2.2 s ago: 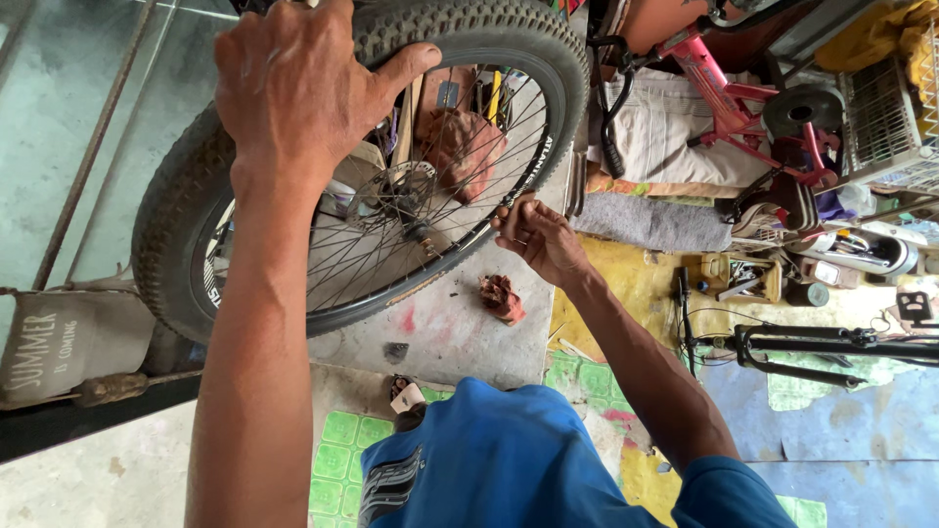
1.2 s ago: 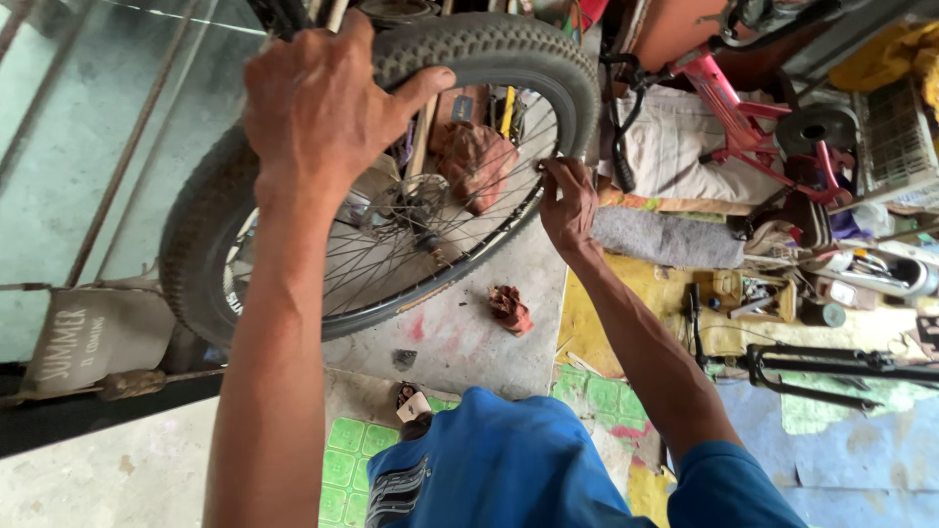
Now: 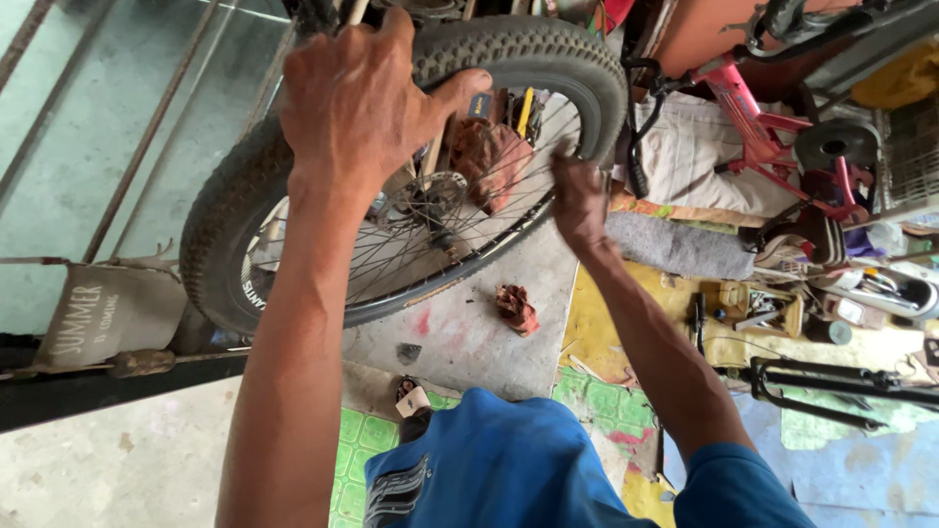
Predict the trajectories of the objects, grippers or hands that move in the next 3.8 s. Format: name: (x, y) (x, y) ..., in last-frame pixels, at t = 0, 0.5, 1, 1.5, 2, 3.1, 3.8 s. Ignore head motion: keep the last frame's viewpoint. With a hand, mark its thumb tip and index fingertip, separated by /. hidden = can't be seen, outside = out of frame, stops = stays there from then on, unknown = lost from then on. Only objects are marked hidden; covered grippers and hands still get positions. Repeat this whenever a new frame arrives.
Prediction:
small brush: (563, 150) (528, 177) (512, 177) (527, 175) (555, 159) (466, 212) (565, 130)
left hand: (481, 84)/(396, 48) (484, 78)/(397, 37) (472, 76)/(388, 43) (472, 74)/(389, 33) (483, 79)/(396, 33) (480, 76)/(396, 20) (481, 83)/(398, 29)
right hand: (553, 170)/(542, 165) (540, 186)/(525, 169) (531, 188)/(519, 174) (537, 181)/(526, 170) (549, 177)/(540, 166) (486, 223)/(469, 222) (568, 149)/(555, 139)

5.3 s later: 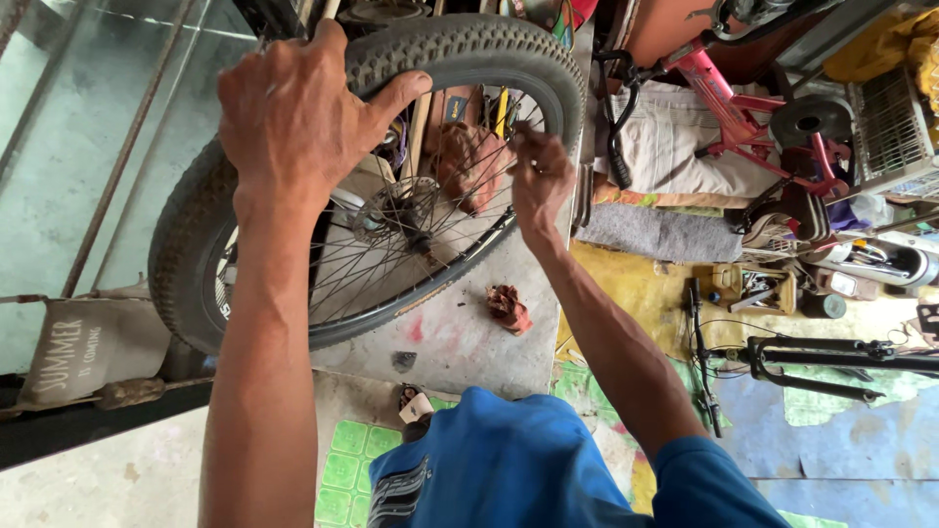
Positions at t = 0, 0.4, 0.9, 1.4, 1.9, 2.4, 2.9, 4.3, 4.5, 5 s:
small brush: (522, 135) (472, 194) (483, 190) (534, 187) (478, 180) (490, 177) (486, 200) (467, 203) stops
left hand: (421, 83)/(332, 47) (420, 82)/(331, 40) (418, 84)/(330, 47) (415, 87)/(324, 48) (417, 88)/(331, 52) (423, 81)/(337, 48) (419, 82)/(335, 40) (407, 85)/(321, 32) (405, 85)/(324, 25) (407, 82)/(329, 18)
right hand: (524, 135)/(524, 136) (496, 198)/(485, 194) (500, 197)/(491, 185) (542, 193)/(536, 182) (495, 209)/(479, 200) (513, 194)/(496, 189) (509, 205)/(497, 201) (485, 221)/(471, 213) (475, 224)/(463, 218) (485, 227)/(467, 217)

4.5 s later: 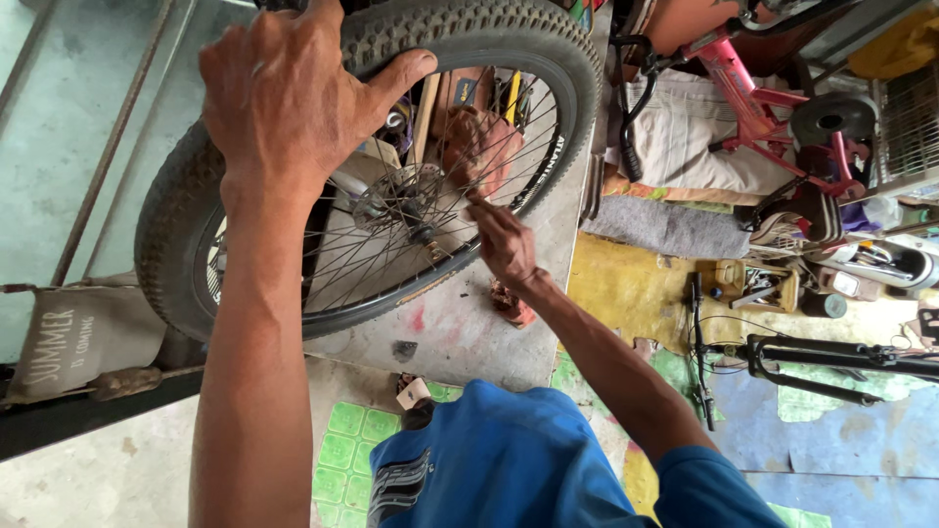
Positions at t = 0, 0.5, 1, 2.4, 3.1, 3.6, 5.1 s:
small brush: (472, 194) (477, 195) (471, 198) (477, 192) (482, 192) (450, 214) (471, 198)
left hand: (418, 70)/(333, 0) (421, 66)/outside (439, 64)/outside (438, 71)/outside (432, 71)/outside (431, 64)/outside (430, 73)/outside
right hand: (482, 213)/(470, 207) (491, 217)/(474, 207) (484, 220)/(470, 210) (491, 219)/(477, 198) (503, 214)/(486, 201) (462, 235)/(451, 218) (482, 221)/(464, 209)

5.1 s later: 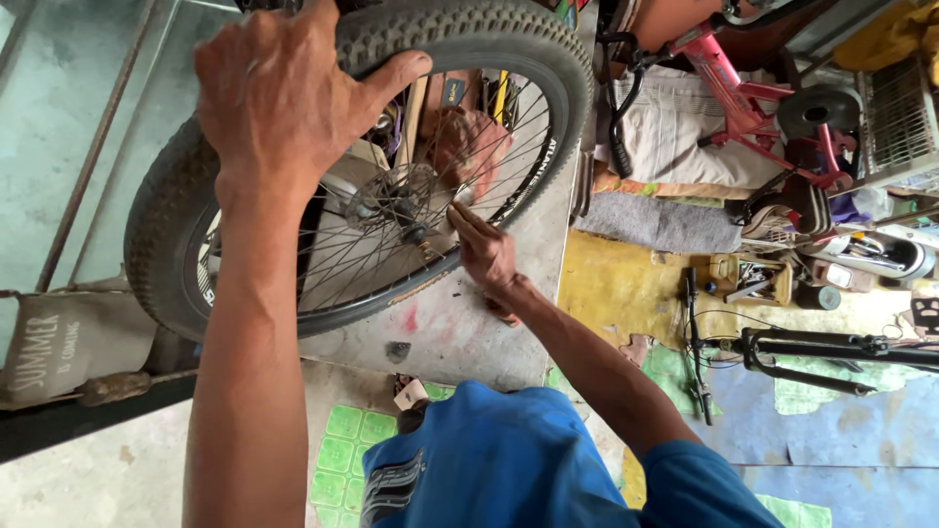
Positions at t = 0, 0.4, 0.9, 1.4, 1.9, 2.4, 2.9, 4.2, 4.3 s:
bicycle wheel with knobby black tire: (376, 191) (371, 191) (372, 193) (376, 196) (375, 217) (401, 182) (381, 187) (389, 196) (390, 197)
small brush: (461, 198) (500, 191) (507, 179) (541, 185) (514, 172) (512, 89) (450, 83) (472, 99) (473, 100)
left hand: (411, 73)/outside (404, 67)/outside (405, 73)/(316, 11) (409, 79)/(317, 25) (406, 118)/(311, 102) (261, 257)/(214, 256) (366, 118)/(265, 17) (461, 73)/(372, 54) (462, 72)/(374, 55)
right hand: (473, 221)/(454, 209) (512, 195)/(494, 178) (518, 186)/(499, 178) (544, 182)/(535, 177) (528, 163)/(519, 167) (532, 80)/(526, 88) (469, 72)/(468, 93) (519, 91)/(503, 96) (520, 96)/(504, 98)

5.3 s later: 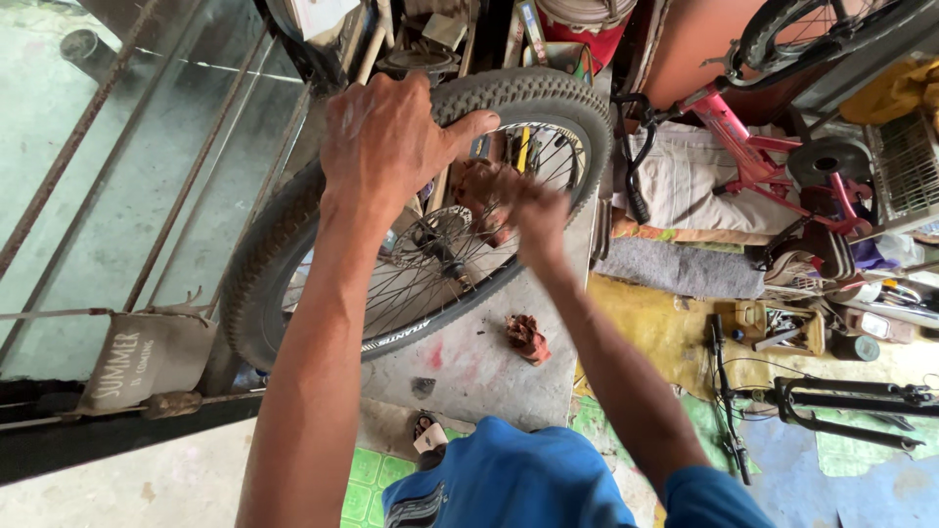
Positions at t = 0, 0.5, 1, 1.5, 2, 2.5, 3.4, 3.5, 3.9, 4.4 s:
small brush: (491, 182) (480, 189) (481, 181) (498, 142) (489, 143) (477, 186) (479, 203) (480, 205) (550, 170) (523, 140)
right hand: (503, 184)/(496, 190) (504, 190)/(499, 195) (504, 177)/(501, 186) (506, 160)/(499, 173) (497, 159)/(494, 162) (496, 181)/(492, 192) (499, 203)/(494, 199) (498, 207)/(492, 203) (569, 169)/(563, 164) (545, 139)/(542, 140)

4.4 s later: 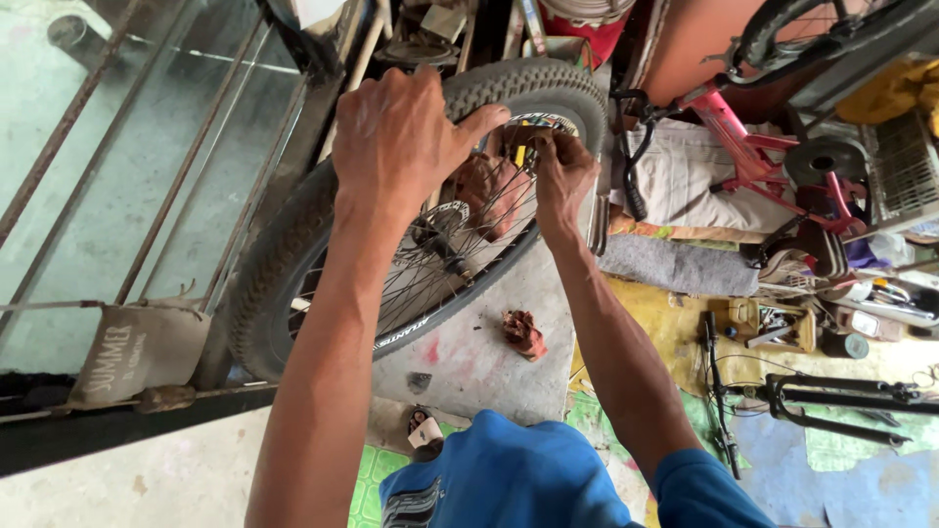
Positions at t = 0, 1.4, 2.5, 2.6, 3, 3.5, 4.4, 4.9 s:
small brush: (522, 135) (532, 131) (493, 184) (491, 186) (474, 210) (483, 204) (483, 196) (486, 209)
left hand: (504, 116)/(426, 104) (504, 113)/(424, 99) (508, 118)/(428, 106) (504, 117)/(425, 104) (504, 114)/(423, 103) (512, 114)/(431, 97) (512, 122)/(429, 109) (524, 124)/(442, 104)
right hand: (544, 134)/(541, 134) (545, 144)/(536, 142) (514, 188)/(505, 190) (510, 192)/(502, 191) (504, 199)/(496, 203) (503, 207)/(492, 214) (517, 196)/(508, 191) (515, 207)/(502, 203)

